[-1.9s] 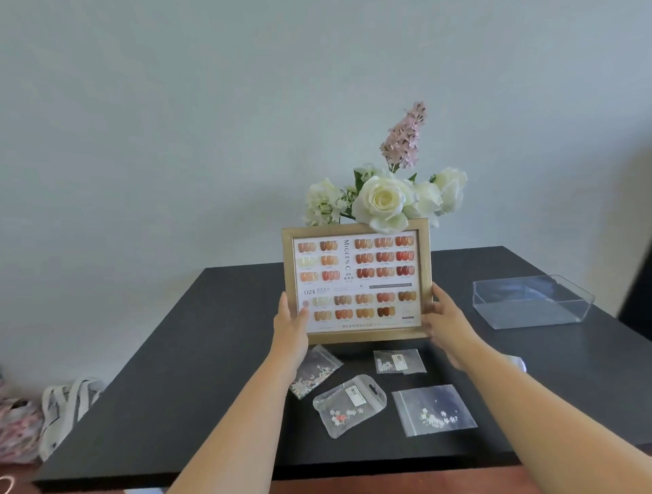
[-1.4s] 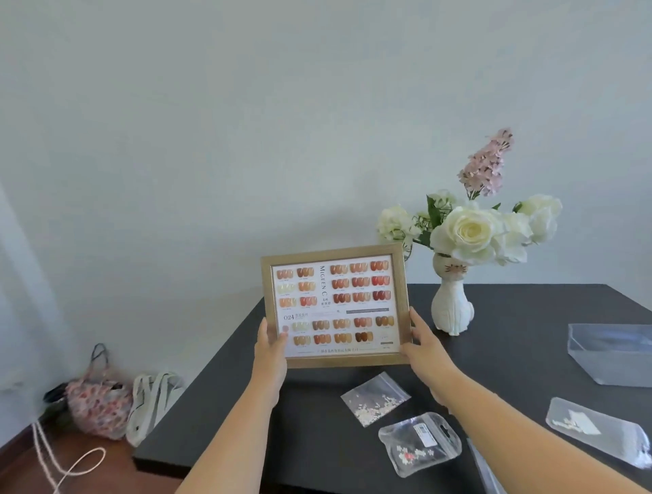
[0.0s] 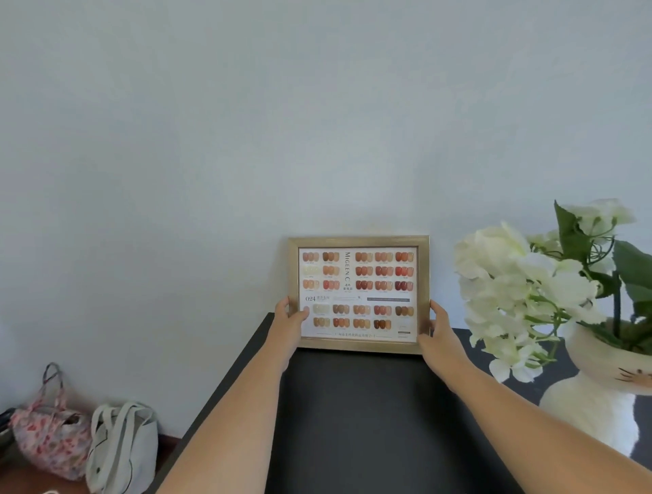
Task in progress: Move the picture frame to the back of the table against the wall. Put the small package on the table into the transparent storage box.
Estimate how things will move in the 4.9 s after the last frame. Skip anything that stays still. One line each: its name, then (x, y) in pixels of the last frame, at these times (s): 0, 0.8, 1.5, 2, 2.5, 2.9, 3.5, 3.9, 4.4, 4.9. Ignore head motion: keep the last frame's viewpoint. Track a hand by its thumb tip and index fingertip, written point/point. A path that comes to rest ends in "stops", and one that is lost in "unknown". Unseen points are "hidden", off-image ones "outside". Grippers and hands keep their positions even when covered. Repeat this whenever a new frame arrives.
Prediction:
left hand: (308, 310)/(296, 298) (324, 321)/(318, 294) outside outside outside outside outside outside outside unknown
right hand: (419, 336)/(425, 302) (429, 376)/(438, 338) outside outside outside outside outside outside outside outside

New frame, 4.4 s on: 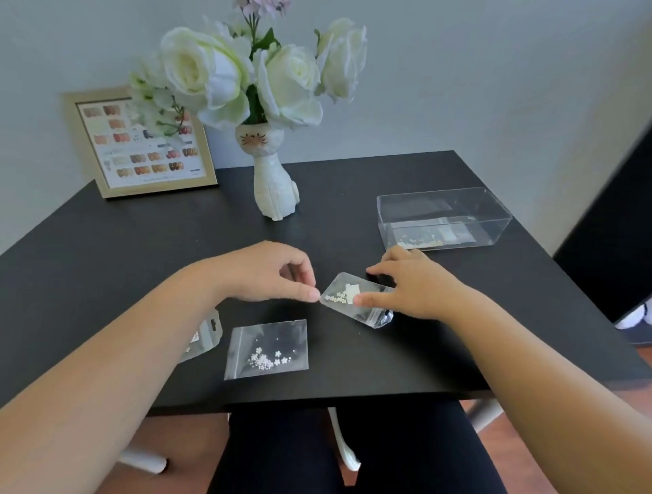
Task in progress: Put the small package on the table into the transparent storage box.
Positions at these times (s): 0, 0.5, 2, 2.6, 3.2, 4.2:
rounded clear pouch of white charms: (357, 299) (375, 284) (490, 200) hidden hidden hidden
square zip bag of white flower charms: (267, 349) (266, 346) (440, 196) (435, 234) hidden hidden
rounded clear pouch of red and white charms: (202, 336) (202, 336) (202, 336) (202, 336) (202, 336) (269, 293)
left hand: (322, 295)/(315, 287) (253, 376)/(252, 328) (403, 192)/(432, 179) (417, 209)/(425, 190) (272, 269)/(275, 250) (280, 273)/(271, 245)
right hand: (356, 298)/(363, 269) (372, 296)/(384, 268) (480, 192)/(465, 189) (474, 204)/(470, 187) (394, 226)/(386, 213) (403, 236)/(392, 213)

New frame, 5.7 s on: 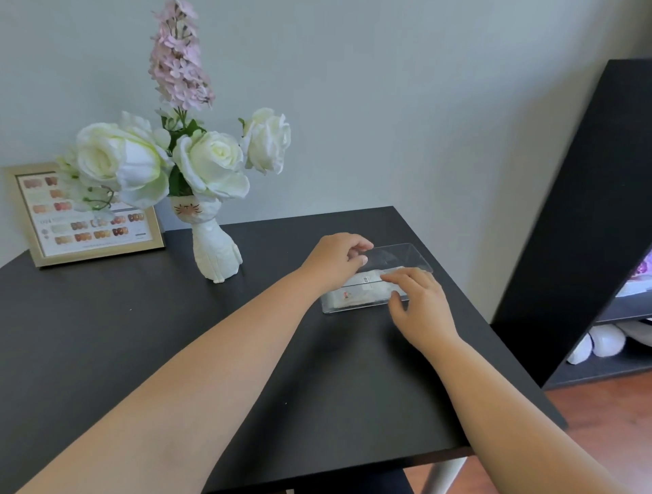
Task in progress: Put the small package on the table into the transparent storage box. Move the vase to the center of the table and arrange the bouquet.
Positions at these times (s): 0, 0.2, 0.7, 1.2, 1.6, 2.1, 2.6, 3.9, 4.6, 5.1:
white cat-shaped vase: (212, 242) (212, 242) (212, 242) (212, 242) (212, 242) (206, 238) (209, 229) (203, 222) stops
bouquet of white and pink flowers: (178, 145) (178, 145) (178, 145) (178, 145) (178, 145) (177, 153) (182, 141) (151, 115) (143, 127) (143, 128)
left hand: (362, 256)/(370, 248) (350, 271)/(352, 276) (337, 287)/(345, 283) (233, 309)/(240, 294) (181, 289)/(181, 278) (205, 252)/(198, 233) (209, 245)/(199, 222) (128, 100)/(110, 83) (158, 132)/(163, 141) (150, 166)/(153, 144)
right hand: (396, 296)/(383, 279) (406, 291)/(394, 277) (410, 285)/(400, 275) (328, 293)/(317, 279) (237, 280)/(242, 262) (217, 257)/(232, 233) (221, 247)/(233, 221) (184, 111)/(197, 93) (172, 130)/(177, 123) (230, 127)/(248, 127)

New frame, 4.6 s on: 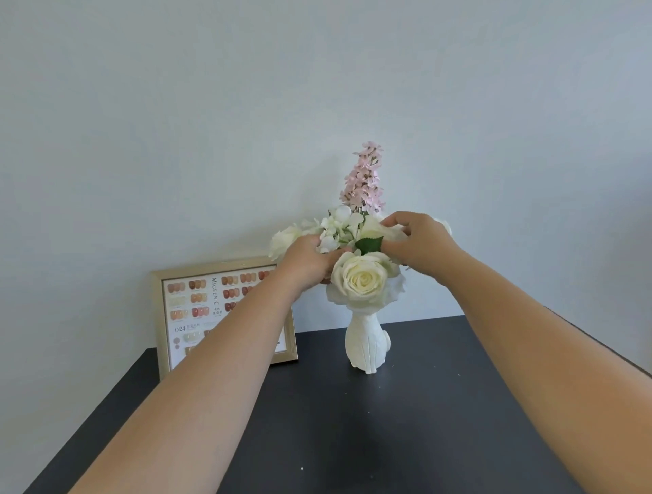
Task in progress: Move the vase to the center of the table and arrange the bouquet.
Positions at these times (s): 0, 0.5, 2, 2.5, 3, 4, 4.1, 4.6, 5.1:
left hand: (355, 243)/(346, 249) (373, 289)/(364, 260) (356, 259)/(358, 241) (274, 234)/(265, 235) (318, 208)/(315, 197) (330, 198)/(331, 194) (333, 203)/(334, 199) (324, 237)/(327, 246) (332, 215)/(338, 233)
right hand: (375, 242)/(377, 233) (425, 234)/(429, 231) (369, 231)/(366, 223) (399, 231)/(392, 216) (399, 261)/(384, 247) (360, 220)/(378, 197) (359, 228)/(372, 217) (364, 231)/(371, 217) (367, 231)/(377, 221)

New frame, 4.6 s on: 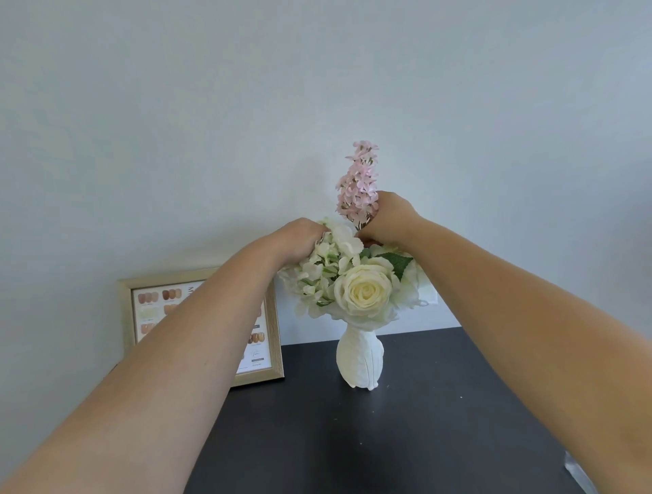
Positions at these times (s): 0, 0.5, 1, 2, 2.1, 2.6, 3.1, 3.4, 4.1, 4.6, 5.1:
left hand: (313, 243)/(316, 253) (322, 220)/(329, 239) (294, 227)/(295, 214) (352, 253)/(349, 234) (352, 252)/(349, 233) (345, 242)/(343, 220) (321, 265)/(311, 229) (323, 265)/(311, 231) (352, 290)/(335, 246) (348, 307)/(330, 298) (296, 240)/(282, 233)
right hand: (357, 238)/(366, 221) (361, 237)/(373, 226) (424, 222)/(427, 197) (372, 225)/(374, 229) (374, 228)/(377, 232) (384, 231)/(386, 219) (404, 258)/(402, 236) (405, 259)/(402, 237) (360, 317)/(366, 283) (389, 318)/(387, 299) (433, 224)/(435, 219)

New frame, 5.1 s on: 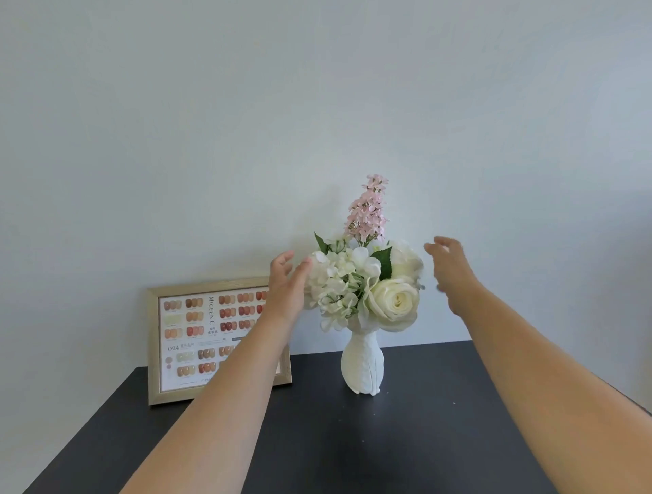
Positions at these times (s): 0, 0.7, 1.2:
left hand: (311, 256)/(298, 250) (336, 247)/(345, 255) (297, 255)/(300, 246)
right hand: (426, 245)/(428, 241) (383, 237)/(396, 253) (426, 243)/(416, 252)

